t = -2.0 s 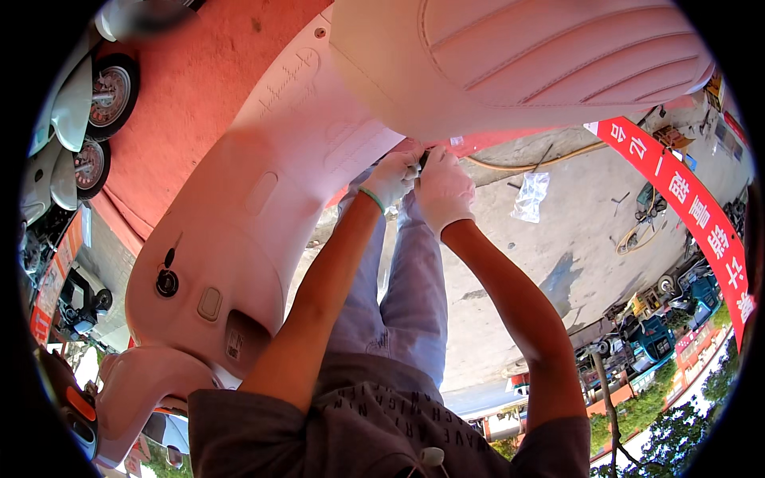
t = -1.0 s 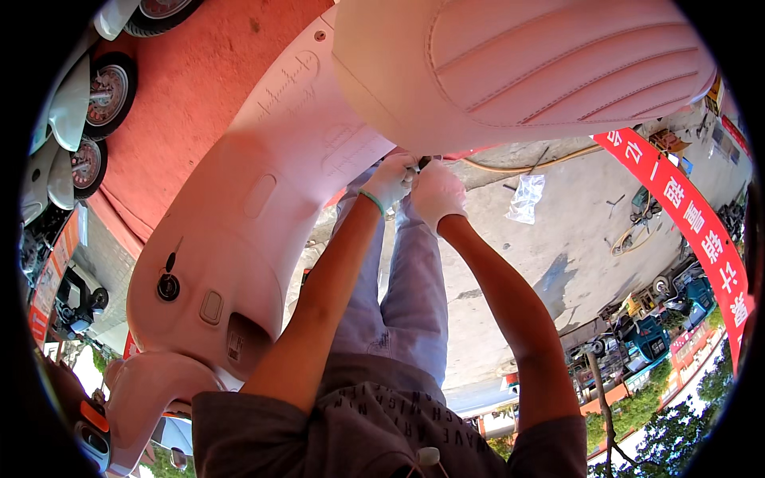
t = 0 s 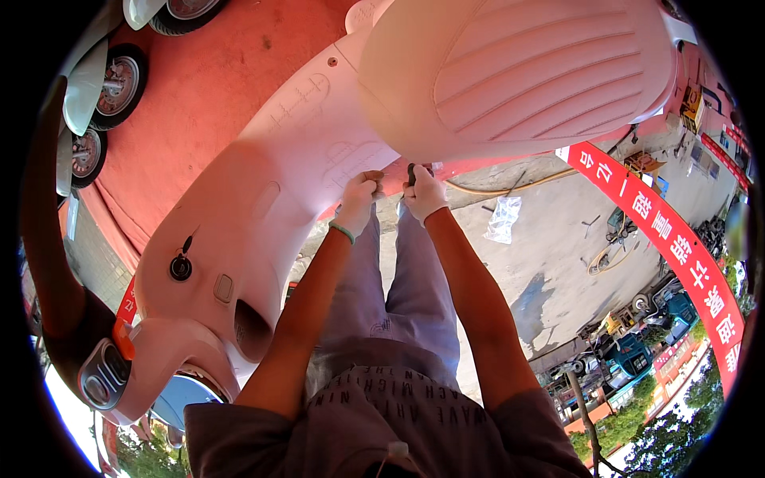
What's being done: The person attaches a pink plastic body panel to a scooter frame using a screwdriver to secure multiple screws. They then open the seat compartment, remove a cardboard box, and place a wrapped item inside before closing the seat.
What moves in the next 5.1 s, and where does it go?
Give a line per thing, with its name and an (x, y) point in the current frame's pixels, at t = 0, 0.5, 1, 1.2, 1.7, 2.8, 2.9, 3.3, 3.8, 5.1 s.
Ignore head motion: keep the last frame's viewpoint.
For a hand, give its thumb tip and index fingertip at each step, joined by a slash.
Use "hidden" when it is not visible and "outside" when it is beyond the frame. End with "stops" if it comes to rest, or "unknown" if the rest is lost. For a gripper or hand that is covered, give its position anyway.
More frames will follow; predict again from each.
green-handled screwdriver: (411, 174) (405, 151) (416, 156) (417, 157) (418, 146) (380, 168) (379, 143) (360, 72) (347, 52) (341, 30)
small dark screw: hidden hidden hidden hidden hidden (350, 204) (345, 191) (325, 148) (316, 122) (325, 72)
left hand: (371, 174)/(381, 173) (361, 198)/(368, 190) (395, 257)/(400, 248) (395, 272)/(398, 261) (402, 285)/(404, 273) (351, 214)/(351, 204) (343, 199)/(341, 191) (326, 156)/(321, 148) (313, 132)/(312, 121) (370, 185)/(383, 159)
right hand: (406, 177)/(408, 185) (398, 157)/(402, 157) (421, 159)/(427, 165) (423, 159)/(427, 162) (414, 141)/(424, 146) (394, 151)/(395, 140) (392, 117)/(395, 111) (373, 38)/(373, 41) (357, 15)/(360, 19) (344, 17)/(354, 8)

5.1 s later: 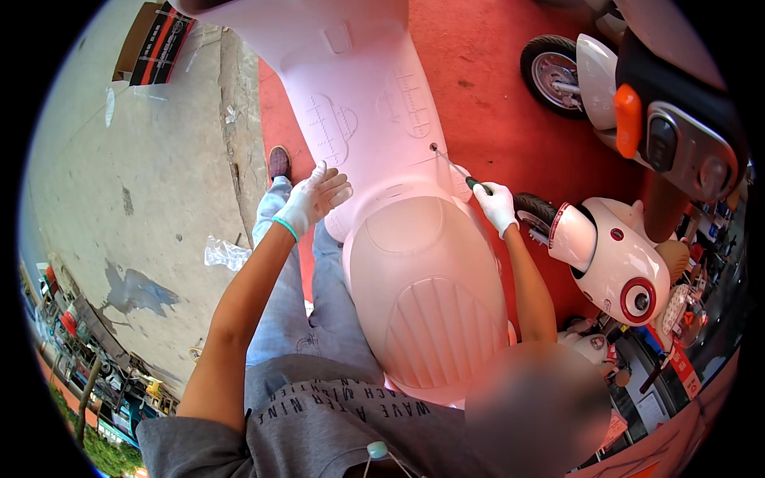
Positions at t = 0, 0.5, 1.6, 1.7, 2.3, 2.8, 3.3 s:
green-handled screwdriver: (465, 177) (460, 159) (475, 170) stops
left hand: (321, 161)/(336, 172) (353, 167)/(362, 171) (467, 173)/(473, 163) stops
right hand: (476, 187)/(478, 193) (476, 169)/(477, 164) (487, 182)/(479, 164) (488, 180)/(486, 168) (476, 157)/(486, 170) (480, 169)/(496, 176) (478, 174)/(489, 171)

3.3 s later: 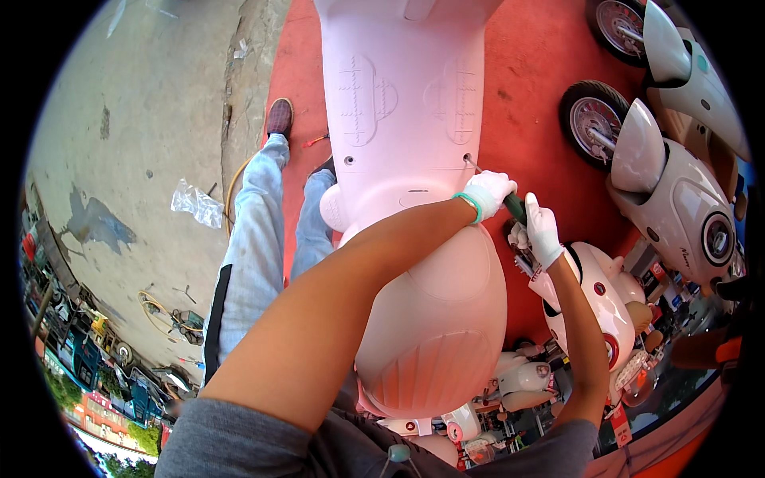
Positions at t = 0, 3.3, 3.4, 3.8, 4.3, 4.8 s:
green-handled screwdriver: (509, 200) (490, 195) (495, 195) (491, 200) (485, 191) (489, 202)
left hand: (494, 201)/(505, 196) (487, 195)/(495, 192) (488, 197)/(499, 193) (481, 199)/(495, 195) (410, 177)/(418, 166) (301, 205)/(314, 190)
right hand: (510, 208)/(518, 206) (492, 201)/(502, 198) (505, 193)/(500, 197) (484, 207)/(500, 207) (485, 202)/(492, 203) (488, 205)/(494, 211)

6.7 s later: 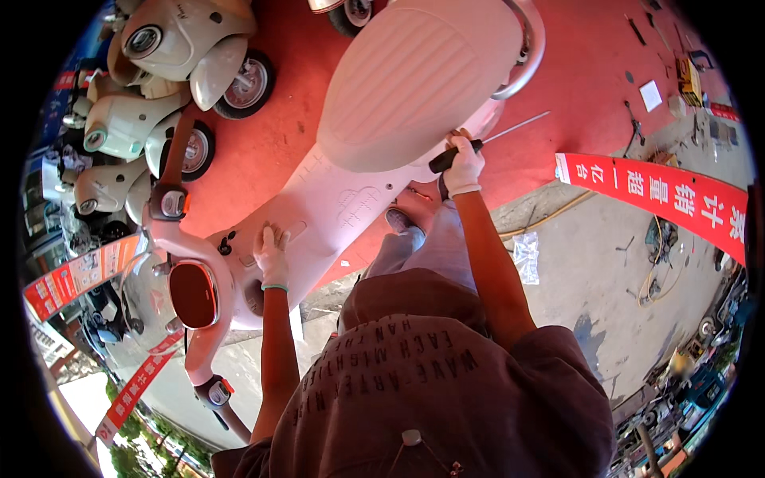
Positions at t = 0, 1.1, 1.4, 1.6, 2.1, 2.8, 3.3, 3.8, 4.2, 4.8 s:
green-handled screwdriver: (482, 143) (514, 115) (502, 136) (451, 170) (416, 165) (534, 233) (524, 226) (513, 190) (518, 192) (515, 185)
pink scooter seat: (418, 81) (435, 73) (402, 64) (328, 114) (267, 222) stops
clear plastic bag with documents: hidden hidden hidden hidden (382, 94) (395, 102) (381, 96) (388, 101) (377, 111) (372, 73)
left hand: (267, 227)/(270, 220) (230, 227)/(240, 227) (221, 235)/(234, 233) (221, 230)/(230, 209) (264, 274)/(249, 275) (376, 104)/(360, 108) (382, 134)/(366, 129) (388, 162)/(385, 162) (384, 163)/(374, 167) (408, 81)/(392, 75)
right hand: (459, 137)/(462, 128) (480, 119)/(485, 111) (479, 138)/(469, 124) (430, 193)/(411, 178) (406, 192)/(395, 186) (529, 241)/(537, 245) (523, 233)/(528, 238) (513, 197)/(518, 202) (507, 185)/(511, 190) (510, 180)/(513, 184)

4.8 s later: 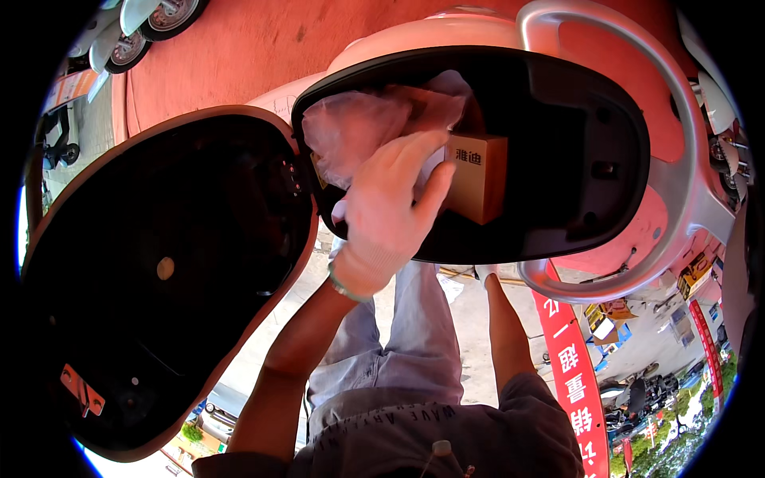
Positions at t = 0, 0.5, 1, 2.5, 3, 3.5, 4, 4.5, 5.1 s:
green-handled screwdriver: (471, 264) (473, 257) (477, 308) (605, 304) (424, 420) (384, 427) (394, 405) (437, 393) (594, 230)
clear plastic bag with documents: (377, 131) (353, 175) (329, 190) (505, 335) (356, 244) (338, 259) (334, 290) (342, 303) (424, 238)
left hand: (440, 160)/(424, 124) (316, 133)/(316, 139) (216, 202)/(232, 172) (493, 354)/(522, 350) (356, 122)/(367, 98) (342, 135)/(349, 126) (350, 154)/(351, 167) (373, 234)/(354, 210) outside
right hand: (471, 252)/(471, 257) (462, 250)/(461, 260) (462, 311)/(463, 315) (564, 320)/(580, 299) (414, 424)/(429, 417) (382, 428)/(394, 423) (383, 409)/(394, 401) (435, 398)/(447, 391) (548, 239)/(542, 240)

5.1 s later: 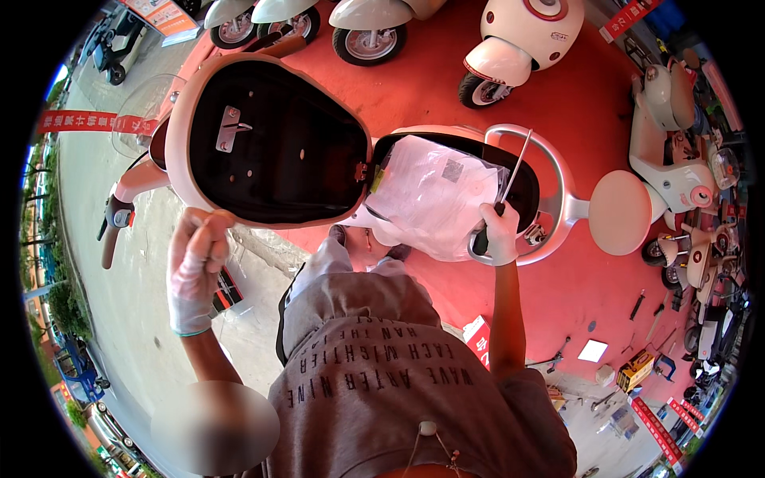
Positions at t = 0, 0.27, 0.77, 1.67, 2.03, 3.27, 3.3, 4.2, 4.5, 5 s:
green-handled screwdriver: (502, 201) (485, 178) (444, 216) (472, 270) (501, 269) (253, 276) (252, 277) (262, 273) (304, 231) (389, 124)
pink scooter seat: (269, 141) (269, 141) (266, 139) (449, 174) (459, 177) (416, 186) stops
clear plastic bag with documents: (433, 197) (429, 182) (422, 179) hidden hidden hidden hidden hidden hidden hidden
round pink screw cap: hidden hidden hidden hidden hidden (247, 277) (247, 279) (254, 269) (274, 233) (304, 186)
left hand: (209, 225)/(221, 223) (159, 185)/(171, 182) (166, 192)/(178, 183) (271, 188)/(273, 202) (227, 216)/(234, 213) (236, 266)/(256, 258) (235, 266)/(255, 259) (250, 268)/(259, 260) (267, 234)/(277, 233) (297, 188)/(307, 187)
right hand: (482, 203)/(480, 206) (472, 180)/(473, 185) (439, 220)/(438, 223) (484, 238)/(476, 229) (513, 257)/(509, 254) (247, 284)/(246, 269) (247, 284)/(246, 270) (250, 276)/(254, 263) (291, 231)/(289, 228) (373, 123)/(368, 129)

